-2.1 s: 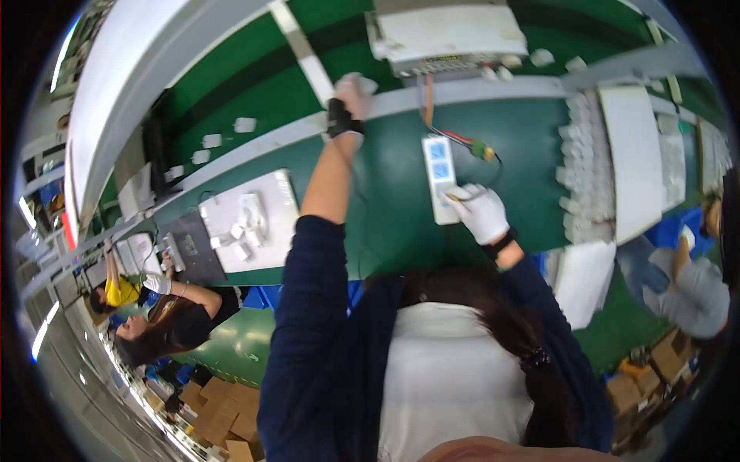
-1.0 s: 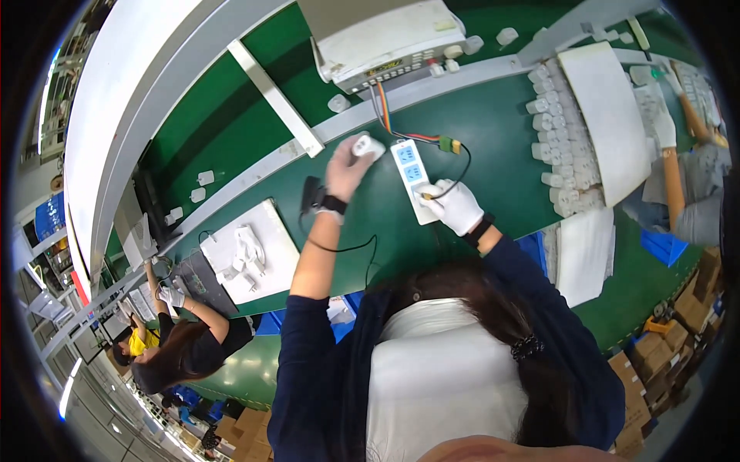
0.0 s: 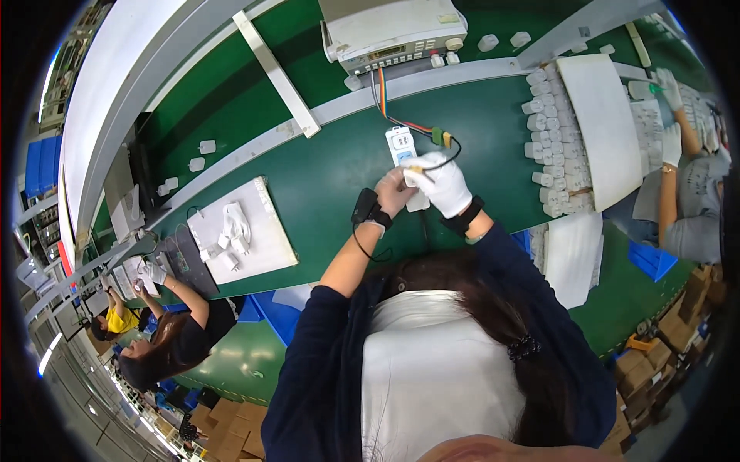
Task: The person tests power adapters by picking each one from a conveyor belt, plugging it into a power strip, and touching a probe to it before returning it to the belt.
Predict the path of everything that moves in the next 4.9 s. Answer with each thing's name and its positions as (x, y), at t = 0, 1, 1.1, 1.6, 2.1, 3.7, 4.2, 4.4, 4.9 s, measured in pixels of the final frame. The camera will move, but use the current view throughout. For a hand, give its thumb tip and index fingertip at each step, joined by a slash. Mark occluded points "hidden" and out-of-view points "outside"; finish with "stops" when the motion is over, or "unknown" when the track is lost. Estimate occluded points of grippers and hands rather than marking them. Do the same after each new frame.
white power adapter: (410, 176) (341, 86) (341, 86) (341, 86) (341, 86) (341, 86) hidden hidden hidden
white power adapter: (207, 147) (207, 147) (221, 145) (321, 137) (413, 182) stops
test probe plug on black cable: (417, 170) (410, 144) (409, 144) (409, 140) stops
left hand: (415, 192)/(415, 170) (241, 117)/(236, 113) (231, 137)/(225, 136) (336, 146)/(328, 132) (415, 185)/(411, 167) (409, 150)/(407, 130) unknown
right hand: (408, 175)/(405, 166) (417, 153)/(412, 145) (417, 154)/(412, 145) (428, 172)/(429, 155) (443, 192)/(444, 176) (404, 143)/(404, 137) unknown

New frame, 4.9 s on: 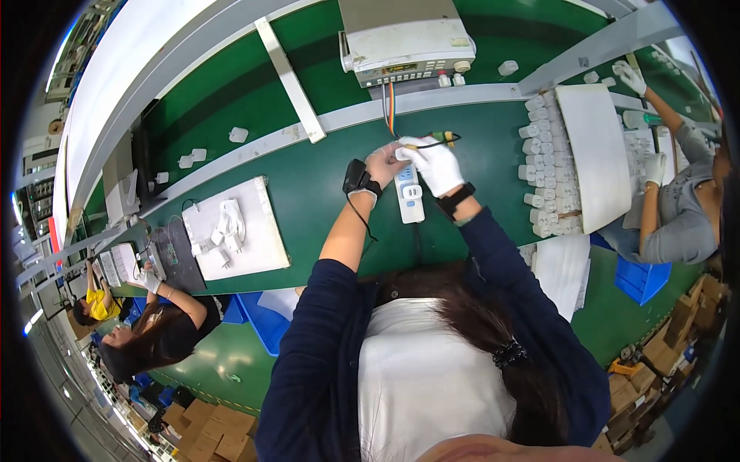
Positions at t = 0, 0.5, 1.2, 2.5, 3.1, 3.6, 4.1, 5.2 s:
white power adapter: (404, 154) (371, 123) (359, 93) (359, 93) (359, 93) hidden hidden hidden
white power adapter: (412, 192) (412, 192) (412, 192) (412, 192) (358, 134) (348, 95) stops
white power adapter: (199, 155) (199, 155) (199, 155) (199, 155) (199, 155) (199, 155) (240, 137) (411, 191)
test probe plug on black cable: (410, 147) (423, 186) (422, 198) (416, 191) (415, 152) (417, 156) (418, 159) (410, 153)
left hand: (407, 162)/(407, 143) (379, 130)/(371, 110) (275, 117)/(270, 111) (404, 188)/(407, 164) (364, 141)/(354, 120) (305, 100)/(304, 83) (247, 136)/(242, 137) (401, 183)/(398, 156)
right hand: (407, 151)/(405, 144) (419, 191)/(416, 185) (420, 203)/(416, 194) (414, 195)/(413, 190) (411, 156)/(411, 150) stops

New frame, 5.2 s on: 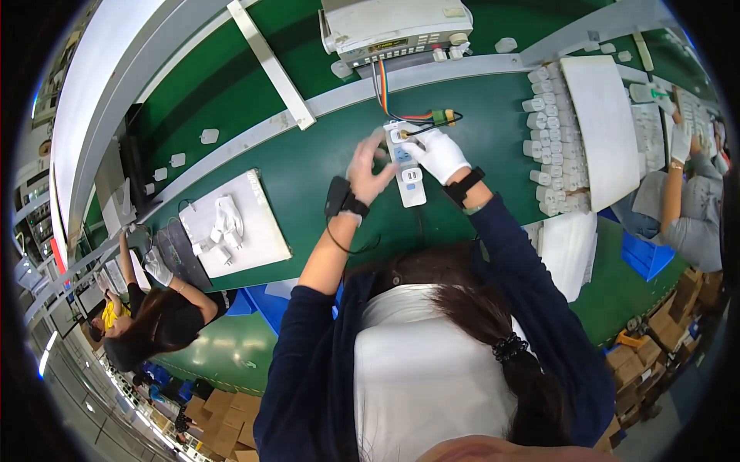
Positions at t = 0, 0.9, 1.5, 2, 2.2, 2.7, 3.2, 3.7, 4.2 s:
white power adapter: (399, 135) (307, 83) (331, 71) (331, 71) (331, 71) (331, 71) (331, 71) (331, 71) hidden
white power adapter: (412, 177) (412, 177) (412, 177) (412, 177) (412, 177) (412, 177) (392, 160) (315, 80) (327, 80)
white power adapter: (209, 136) (209, 136) (276, 124) (351, 119) (391, 125) (395, 134) stops
test probe plug on black cable: (405, 134) (416, 180) (427, 185) (415, 175) (411, 176) (411, 174) (412, 136) (410, 139) (418, 143)
left hand: (398, 166)/(392, 138) (314, 88)/(304, 76) (238, 133)/(229, 124) (361, 126)/(355, 107) (395, 134)/(393, 112) (390, 152)/(394, 131) (400, 173)/(396, 151) (317, 82)/(316, 72) (221, 132)/(214, 127)
right hand: (409, 143)/(407, 134) (414, 184)/(411, 177) (418, 188)/(417, 179) (418, 185)/(416, 174) (427, 190)/(426, 175) (414, 178)/(412, 170) (409, 143)/(406, 138) (405, 142)/(405, 138) (411, 146)/(407, 139)

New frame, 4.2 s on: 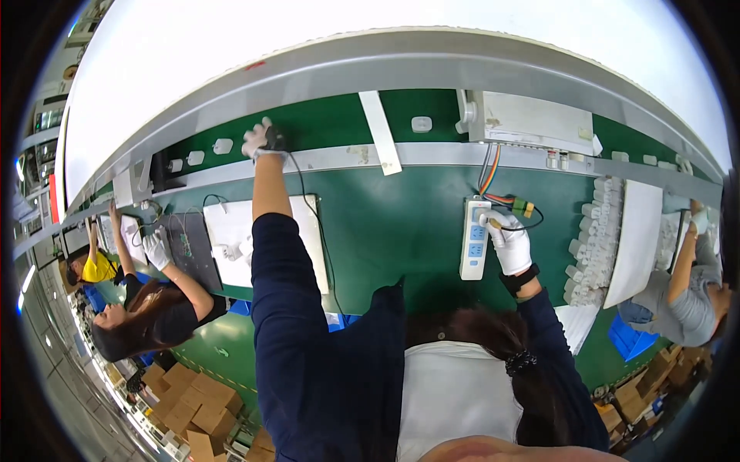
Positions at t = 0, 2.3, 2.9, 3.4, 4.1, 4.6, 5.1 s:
white power adapter: (481, 215) (481, 215) (475, 209) (414, 123) (422, 105) stops
white power adapter: (223, 146) (223, 146) (223, 146) (223, 146) (335, 154) (422, 168) (477, 209)
test probe plug on black cable: (494, 223) (477, 207) (493, 223) (479, 258) (488, 264) (481, 251) (473, 246)
left hand: (275, 130)/(268, 121) (463, 249)/(472, 232) (467, 215)/(477, 190) (412, 127)/(403, 106) (279, 134)/(268, 131) (420, 168)/(415, 149) (466, 211)/(475, 192)
right hand: (487, 223)/(484, 215) (496, 234)/(500, 218) (486, 228)/(482, 215) (477, 259)/(476, 255) (479, 262)/(479, 258) (481, 262)/(484, 246) (488, 273)/(491, 257)

